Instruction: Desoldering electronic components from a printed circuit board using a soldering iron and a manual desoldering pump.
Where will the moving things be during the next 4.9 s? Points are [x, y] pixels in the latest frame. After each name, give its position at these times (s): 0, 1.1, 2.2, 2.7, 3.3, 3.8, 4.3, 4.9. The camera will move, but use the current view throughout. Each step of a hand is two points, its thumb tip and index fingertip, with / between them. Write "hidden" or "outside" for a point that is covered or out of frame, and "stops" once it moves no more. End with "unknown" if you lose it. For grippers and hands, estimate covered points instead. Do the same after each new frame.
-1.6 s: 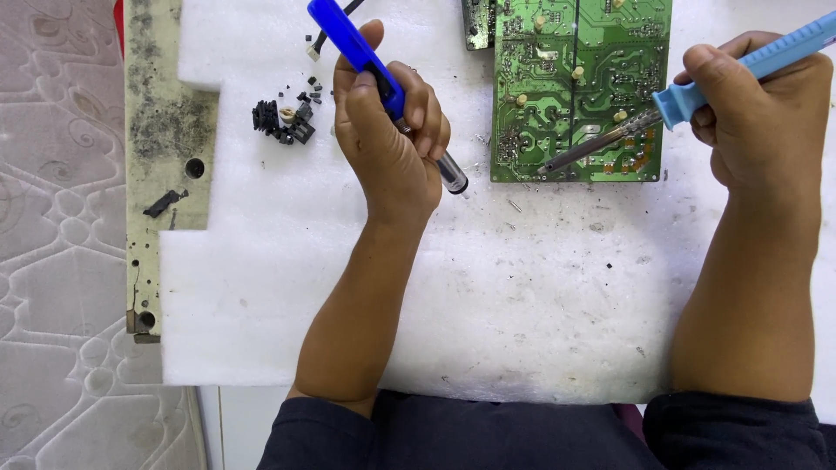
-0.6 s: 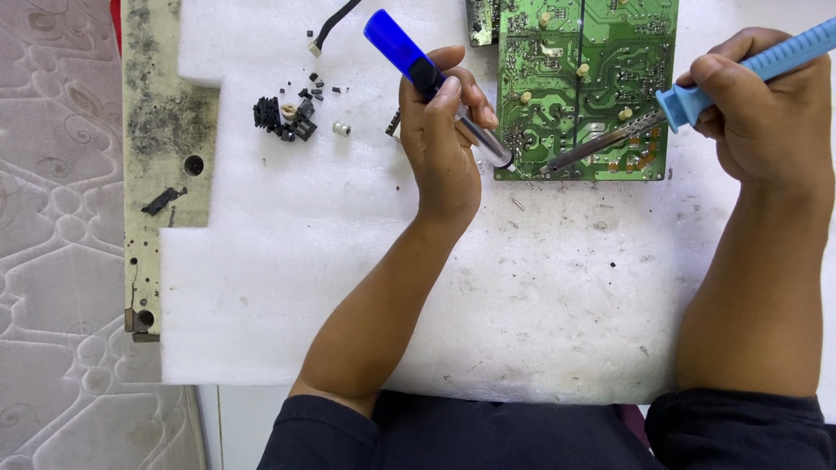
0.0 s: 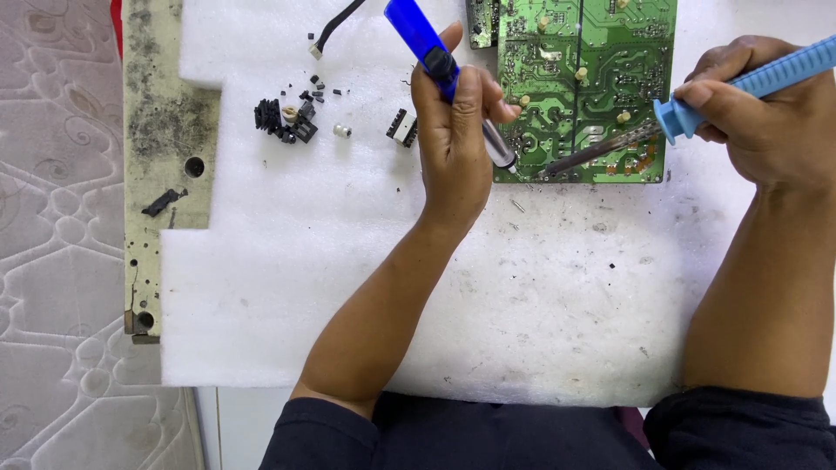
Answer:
blue and silver desoldering pump: [455, 89] [461, 94] [485, 104] [428, 130] [383, 94] [436, 97] [455, 99] [457, 99]
soldering iron with light blue handle: [682, 116] [680, 114] [756, 87] [716, 105] [747, 144] [672, 258] [655, 257] [659, 256]
left hand: [468, 80]/[457, 33] [473, 92]/[477, 47] [503, 104]/[510, 64] [350, 106]/[454, 163] [358, 66]/[383, 38] [455, 86]/[460, 60] [475, 92]/[481, 60] [479, 92]/[483, 60]
right hand: [685, 86]/[696, 93] [687, 82]/[688, 93] [784, 36]/[770, 71] [741, 50]/[746, 78] [773, 162]/[769, 127] [703, 263]/[705, 262] [679, 266]/[689, 262] [687, 261]/[696, 261]

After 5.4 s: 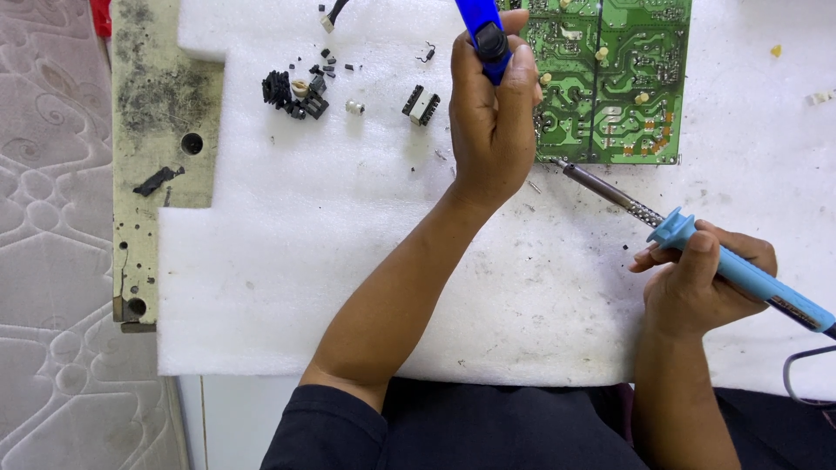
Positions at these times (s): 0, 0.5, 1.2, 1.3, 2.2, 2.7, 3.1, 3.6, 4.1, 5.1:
blue and silver desoldering pump: [495, 67] [498, 65] [499, 56] [504, 57] [514, 64] [576, 81] [455, 88] [422, 58] [462, 49] [482, 50]
soldering iron with light blue handle: [677, 231] [663, 238] [642, 252] [643, 252] [645, 248] [756, 221] [704, 226] [694, 223] [748, 199] [693, 81]
left hand: [520, 59]/[524, 23] [522, 61]/[523, 20] [523, 53]/[524, 8] [525, 56]/[528, 8] [536, 60]/[541, 16] [600, 103]/[610, 54] [423, 31]/[475, 113] [405, 15]/[425, 14] [485, 42]/outside [501, 39]/outside
right hand: [706, 236]/[706, 238] [687, 239]/[698, 244] [654, 253]/[675, 257] [652, 256]/[675, 260] [653, 252]/[679, 251] [811, 223]/[762, 231] [755, 220]/[728, 227] [742, 226]/[722, 221] [822, 183]/[779, 198] [732, 36]/[717, 60]

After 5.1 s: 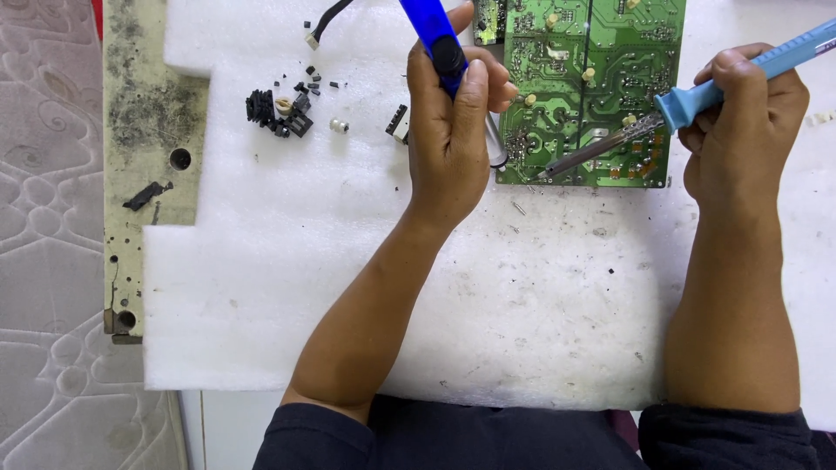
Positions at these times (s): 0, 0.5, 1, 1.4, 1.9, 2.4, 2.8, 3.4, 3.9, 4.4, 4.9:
blue and silver desoldering pump: [455, 81] [458, 81] [460, 81] [460, 82] [460, 81] [461, 83] [464, 84] [470, 84] [437, 69] [423, 93] [446, 107]
soldering iron with light blue handle: [682, 106] [682, 106] [683, 106] [683, 107] [683, 107] [683, 108] [683, 109] [680, 127] [667, 143] [673, 125] [679, 114]
left hand: [473, 71]/[466, 17] [478, 70]/[468, 17] [481, 71]/[471, 16] [482, 71]/[472, 16] [483, 72]/[470, 16] [483, 72]/[473, 16] [484, 72]/[476, 18] [487, 79]/[487, 21] [465, 64]/[453, 12] [437, 89]/[421, 29] [465, 107]/[453, 48]
right hand: [721, 62]/[706, 85] [721, 62]/[706, 85] [724, 62]/[708, 83] [722, 65]/[709, 87] [722, 63]/[706, 86] [723, 64]/[706, 87] [719, 60]/[708, 84] [705, 88]/[704, 102] [679, 112]/[693, 116] [693, 86]/[696, 95] [698, 69]/[698, 80]

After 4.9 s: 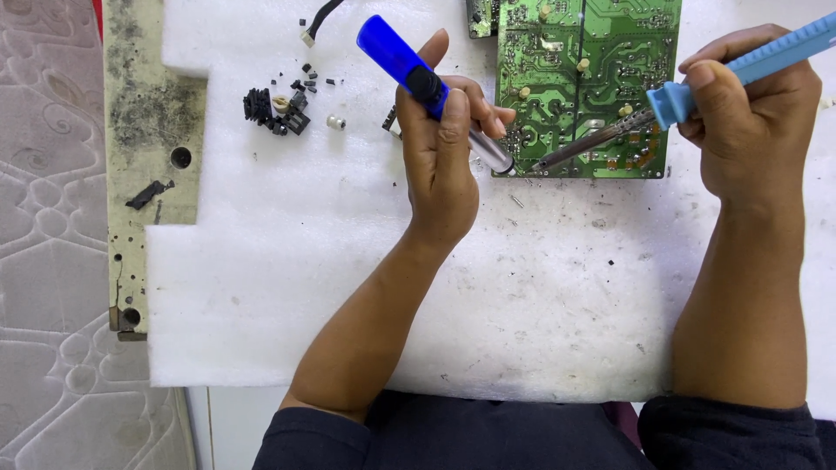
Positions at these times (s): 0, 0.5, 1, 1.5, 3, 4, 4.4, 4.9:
blue and silver desoldering pump: [438, 101] [432, 102] [441, 107] [447, 111] [393, 141] [361, 134] [382, 81] [382, 71]
soldering iron with light blue handle: [674, 103] [677, 101] [672, 106] [672, 105] [706, 87] [695, 88] [748, 28] outside
left hand: [456, 99]/[443, 41] [450, 100]/[437, 45] [458, 107]/[448, 50] [466, 112]/[454, 54] [313, 134]/[420, 172] [308, 101]/[341, 65] [383, 74]/[360, 25] [409, 84]/[403, 38]
right hand: [692, 56]/[692, 67] [693, 45]/[705, 73] [694, 59]/[695, 59] [695, 64]/[693, 56] [747, 34]/[731, 62] [734, 41]/[722, 64] [822, 19]/[768, 34] outside/[821, 17]

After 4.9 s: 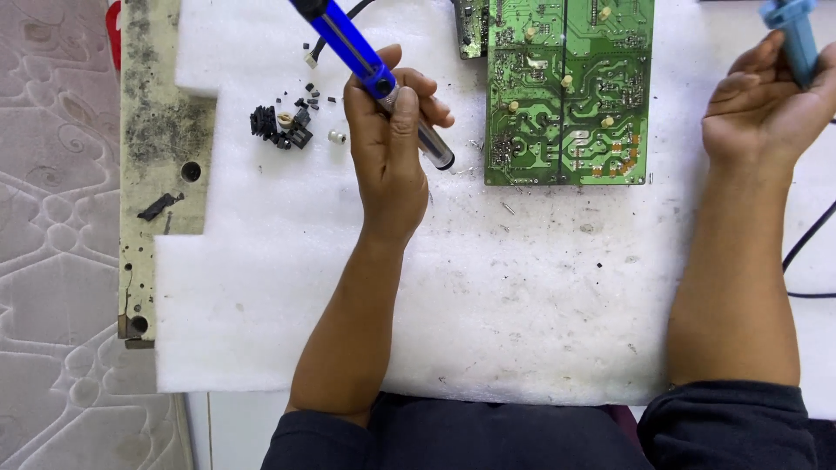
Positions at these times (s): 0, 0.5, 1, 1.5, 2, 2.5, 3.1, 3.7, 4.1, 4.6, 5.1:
blue and silver desoldering pump: [380, 85] [479, 118] [515, 124] [490, 121] [516, 140] [519, 206] [543, 228] [504, 148] [338, 80] [395, 102] [410, 106]
left hand: [405, 96]/[400, 56] [493, 131]/[482, 133] [524, 156]/[520, 123] [504, 147]/[499, 108] [517, 163]/[514, 131] [507, 188]/[496, 205] [526, 203]/[520, 224] [530, 154]/[508, 154] [258, 49]/[339, 73] [355, 96]/[396, 66] [375, 99]/[414, 73]
right hand: [833, 44]/[785, 33] outside/[767, 32] [543, 68]/[578, 25] [502, 57]/[520, 102] [597, 88]/[640, 31] [598, 239]/[584, 203] [574, 249]/[600, 231] [600, 192]/[628, 145] [739, 43]/[738, 34] [835, 34]/[791, 26] outside/[808, 22]

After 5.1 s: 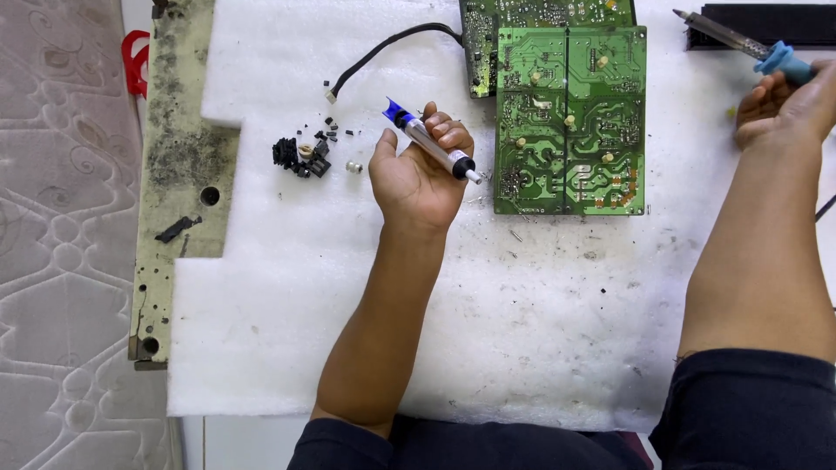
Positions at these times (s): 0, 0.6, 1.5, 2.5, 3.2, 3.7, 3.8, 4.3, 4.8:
blue and silver desoldering pump: [425, 138] [431, 100] [465, 114] [481, 120] [484, 121] [477, 125] [474, 125] [473, 124] [468, 121]
soldering iron with light blue handle: [781, 60] [751, 107] [694, 161] [651, 243] [647, 247] [652, 236] [648, 239] [637, 254] [631, 262]
left hand: [391, 132]/[430, 109] [446, 109]/[451, 81] [482, 111]/[492, 88] [502, 116]/[510, 95] [501, 115]/[516, 100] [508, 115]/[506, 111] [505, 115]/[505, 102] [497, 116]/[501, 93] [492, 114]/[496, 91]
right hand: [812, 56]/[785, 71] [825, 81]/[768, 96] [769, 129]/[733, 156] [725, 250]/[698, 242] [711, 248]/[695, 251] [712, 217]/[704, 218] [709, 216]/[703, 237] [689, 239]/[699, 255] [675, 256]/[678, 260]

